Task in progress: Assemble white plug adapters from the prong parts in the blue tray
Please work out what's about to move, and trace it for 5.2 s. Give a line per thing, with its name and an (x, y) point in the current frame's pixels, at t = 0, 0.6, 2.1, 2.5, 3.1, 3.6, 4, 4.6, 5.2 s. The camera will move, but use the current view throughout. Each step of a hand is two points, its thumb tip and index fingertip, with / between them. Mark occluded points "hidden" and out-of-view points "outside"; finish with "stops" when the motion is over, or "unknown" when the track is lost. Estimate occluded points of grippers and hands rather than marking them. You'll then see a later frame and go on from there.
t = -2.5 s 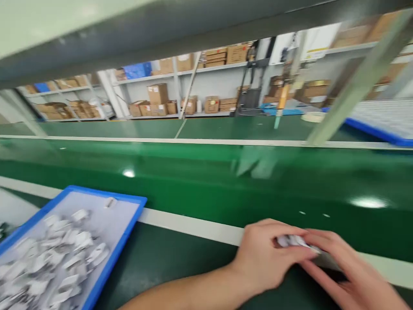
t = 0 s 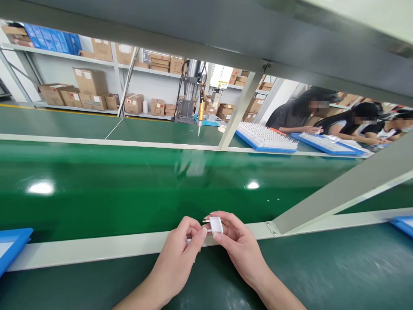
white two-prong plug part: (216, 225) (213, 230) hidden (205, 233) (211, 233) (206, 230) (206, 234) (210, 224) (194, 217)
right hand: (213, 230)/(210, 216) (214, 234)/(208, 226) unknown

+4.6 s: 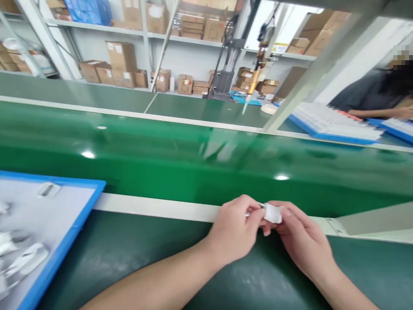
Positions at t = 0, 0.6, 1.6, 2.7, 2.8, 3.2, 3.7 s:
white two-prong plug part: (273, 213) (251, 202) (243, 193) (259, 206) (257, 206) (252, 199) (251, 190)
left hand: (262, 210)/(265, 217) (248, 192)/(246, 193) (232, 185)/(235, 187) (243, 199)/(245, 206) (243, 198)/(244, 205) (240, 194)/(241, 205) (236, 183)/(237, 198)
right hand: (281, 207)/(266, 208) (243, 191)/(255, 206) (236, 196)/(240, 186) (257, 206)/(251, 195) (256, 207)/(251, 193) (255, 208)/(252, 188) (245, 199)/(245, 184)

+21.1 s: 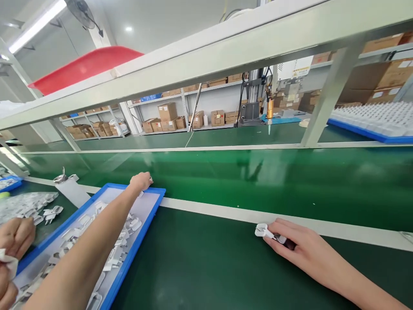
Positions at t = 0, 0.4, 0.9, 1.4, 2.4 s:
white two-prong plug part: (281, 239) (324, 247) hidden hidden hidden
white two-prong plug part: (263, 231) (300, 238) (321, 266) (324, 261) (316, 260)
white adapter housing with circuit board: (150, 180) (288, 248) (313, 264) (312, 263) (305, 261)
left hand: (158, 182)/(153, 180) (290, 260)/(281, 243) (314, 282)/(314, 274) (324, 286)/(310, 270) (325, 284)/(307, 267)
right hand: (265, 236)/(268, 241) (308, 243)/(323, 255) (324, 275)/(333, 273) (313, 251)/(331, 267) (310, 255)/(330, 271)

